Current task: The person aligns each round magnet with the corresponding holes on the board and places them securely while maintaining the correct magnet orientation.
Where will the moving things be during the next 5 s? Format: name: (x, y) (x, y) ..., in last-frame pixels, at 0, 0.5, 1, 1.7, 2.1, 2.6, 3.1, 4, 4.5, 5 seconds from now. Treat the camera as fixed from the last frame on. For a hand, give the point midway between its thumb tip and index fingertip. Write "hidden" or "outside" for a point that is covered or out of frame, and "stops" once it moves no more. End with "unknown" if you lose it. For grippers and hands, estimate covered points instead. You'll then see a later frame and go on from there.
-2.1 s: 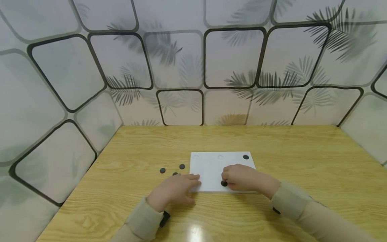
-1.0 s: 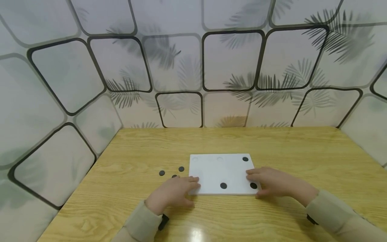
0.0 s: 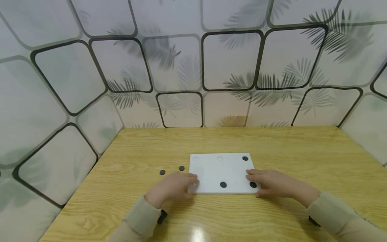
round black magnet: (181, 168) (181, 168) (181, 168) (182, 168) (182, 168) (183, 168) (183, 168) (187, 165) (195, 162) (203, 160)
left hand: (196, 190) (190, 175) (187, 167) (182, 170) (182, 170) (182, 169) (182, 169) (186, 166) (194, 164) (203, 162)

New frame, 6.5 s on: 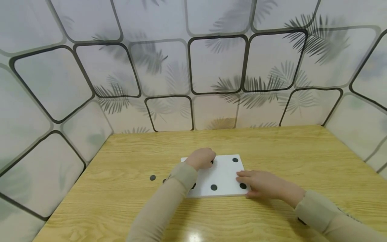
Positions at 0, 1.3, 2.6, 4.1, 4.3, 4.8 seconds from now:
round black magnet: (164, 181) hidden (166, 180) (170, 179) (172, 178) (179, 177)
left hand: (211, 162) (204, 165) (169, 181) (169, 180) (171, 179) (177, 178)

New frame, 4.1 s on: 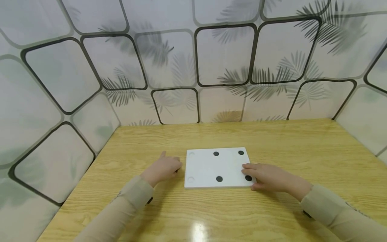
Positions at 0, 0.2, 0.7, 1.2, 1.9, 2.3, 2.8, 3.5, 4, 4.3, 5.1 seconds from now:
round black magnet: (177, 171) (178, 170) (185, 169) (189, 174) (191, 180) stops
left hand: (175, 172) (177, 171) (183, 171) (187, 176) (189, 182) (189, 181) (190, 181) (187, 182) (171, 177) (163, 176) (160, 171)

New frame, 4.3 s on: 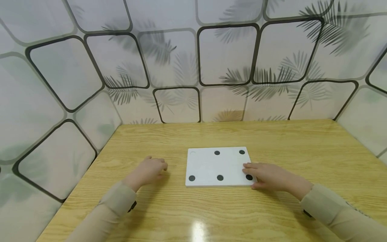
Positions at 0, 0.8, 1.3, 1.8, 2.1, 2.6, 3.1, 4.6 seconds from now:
round black magnet: hidden (160, 166) (162, 166) (162, 166) (163, 166) (168, 163) (179, 157) (194, 153)
left hand: (165, 175) (161, 170) (162, 167) (163, 165) (164, 165) (167, 164) (177, 159) (193, 150)

